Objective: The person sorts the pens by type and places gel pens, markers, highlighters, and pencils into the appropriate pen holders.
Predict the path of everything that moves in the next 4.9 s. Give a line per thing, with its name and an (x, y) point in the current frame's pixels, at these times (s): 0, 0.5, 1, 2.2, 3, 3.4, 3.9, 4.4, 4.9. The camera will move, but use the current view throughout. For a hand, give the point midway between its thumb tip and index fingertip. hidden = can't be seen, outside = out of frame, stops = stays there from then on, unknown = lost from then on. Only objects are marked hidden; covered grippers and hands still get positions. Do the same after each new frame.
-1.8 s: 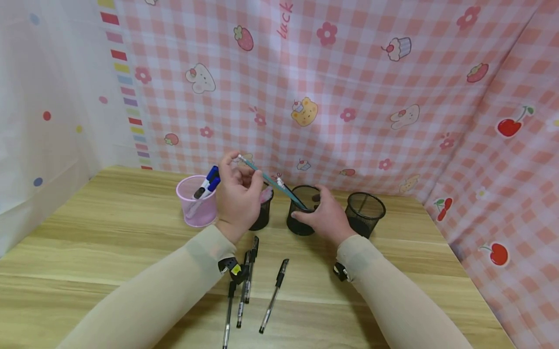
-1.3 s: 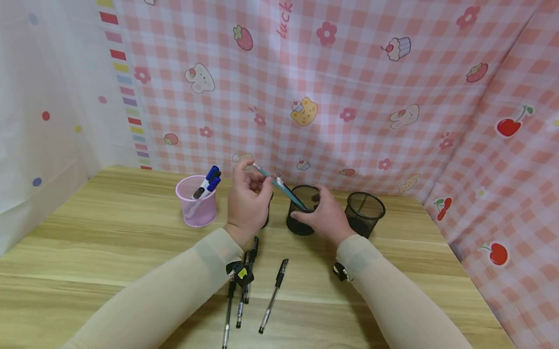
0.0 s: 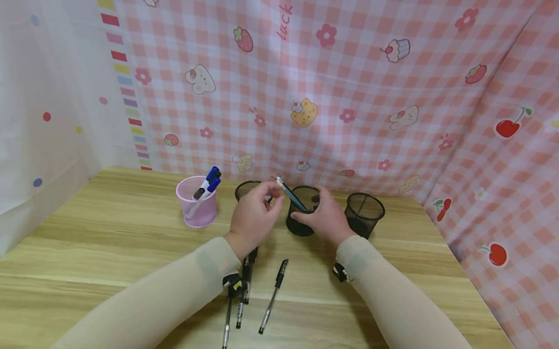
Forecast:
black gel pen: (230, 308) (230, 308) (230, 308) (230, 308) (230, 307) (230, 307) (228, 308) (225, 307) (222, 292)
left hand: (281, 193) (282, 212) (267, 228) (237, 270) (238, 271) (237, 271) (237, 272) (236, 272) (237, 256)
right hand: (302, 198) (303, 199) (302, 199) (352, 198) (350, 206) stops

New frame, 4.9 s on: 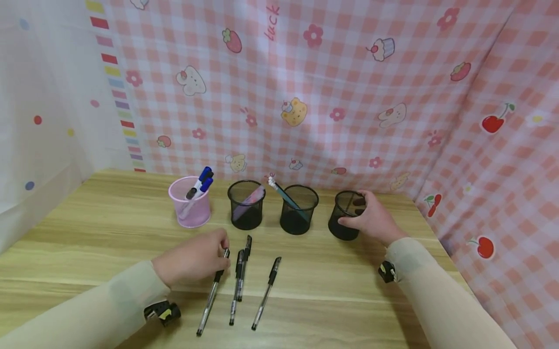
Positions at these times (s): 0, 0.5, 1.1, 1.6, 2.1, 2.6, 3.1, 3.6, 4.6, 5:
black gel pen: (214, 290) (225, 266) (249, 238) (273, 219) (296, 201) (316, 194) (326, 195) (336, 193) (343, 207) (346, 211)
left hand: (230, 254) (235, 227) (248, 206) (262, 189) (274, 178) (298, 180) (305, 180) (319, 177) (330, 190) (331, 191)

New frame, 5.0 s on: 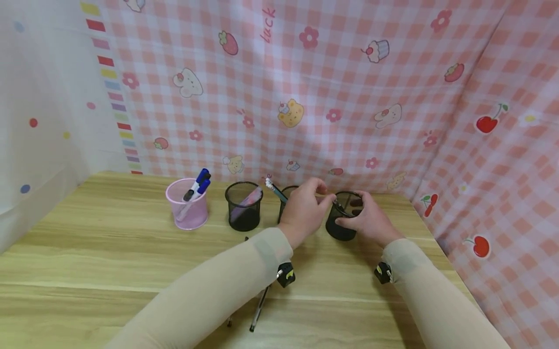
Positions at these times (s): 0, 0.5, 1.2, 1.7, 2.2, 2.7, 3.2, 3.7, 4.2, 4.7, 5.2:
black gel pen: (231, 323) (231, 323) (231, 323) (231, 323) (234, 289) (232, 289) (233, 288) (232, 288) (223, 288) (218, 281) (224, 249)
left hand: (328, 192) (321, 200) (254, 236) (235, 255) (237, 257) (239, 251) (238, 257) (234, 256) (235, 250) (232, 242) (232, 211)

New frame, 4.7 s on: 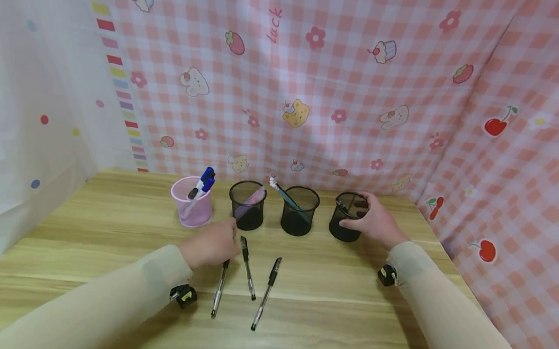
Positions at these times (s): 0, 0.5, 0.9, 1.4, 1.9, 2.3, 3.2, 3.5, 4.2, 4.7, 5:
black gel pen: (222, 278) (231, 246) (253, 221) (273, 201) (292, 193) (305, 187) (333, 198) (337, 201) (342, 206) stops
left hand: (236, 241) (236, 210) (248, 191) (263, 178) (277, 174) (288, 172) (315, 184) (319, 187) (325, 192) (327, 194) (329, 196)

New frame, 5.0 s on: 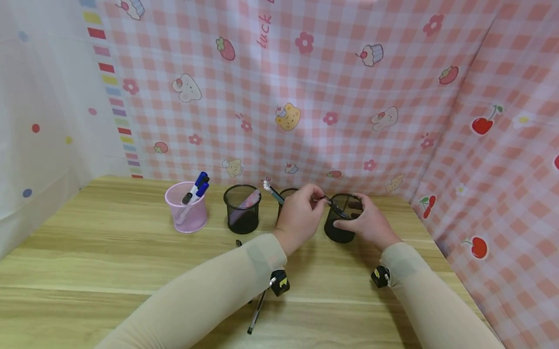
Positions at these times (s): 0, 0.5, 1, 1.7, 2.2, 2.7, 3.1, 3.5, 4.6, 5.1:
black gel pen: (238, 243) (238, 243) (238, 243) (238, 243) (244, 272) (241, 273) (241, 273) (241, 273) (237, 270) (236, 269)
left hand: (322, 197) (323, 198) (325, 207) (266, 243) (245, 248) (246, 251) (247, 251) (248, 250) (248, 246) (249, 241)

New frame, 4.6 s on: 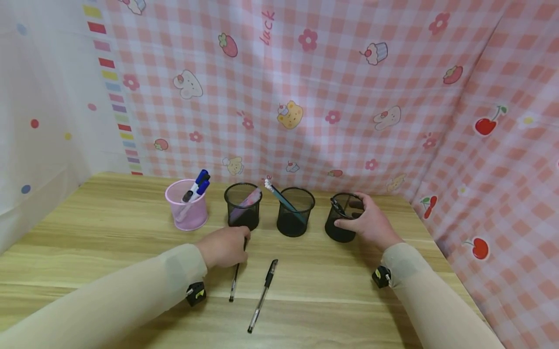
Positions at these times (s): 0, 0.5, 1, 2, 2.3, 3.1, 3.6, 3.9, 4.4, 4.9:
black gel pen: (238, 269) (236, 268) (243, 255) (258, 223) (262, 214) (275, 196) (289, 197) (302, 198) (321, 197) (332, 202)
left hand: (249, 245) (250, 240) (255, 225) (259, 199) (261, 191) (267, 176) (279, 178) (290, 180) (305, 181) (316, 186)

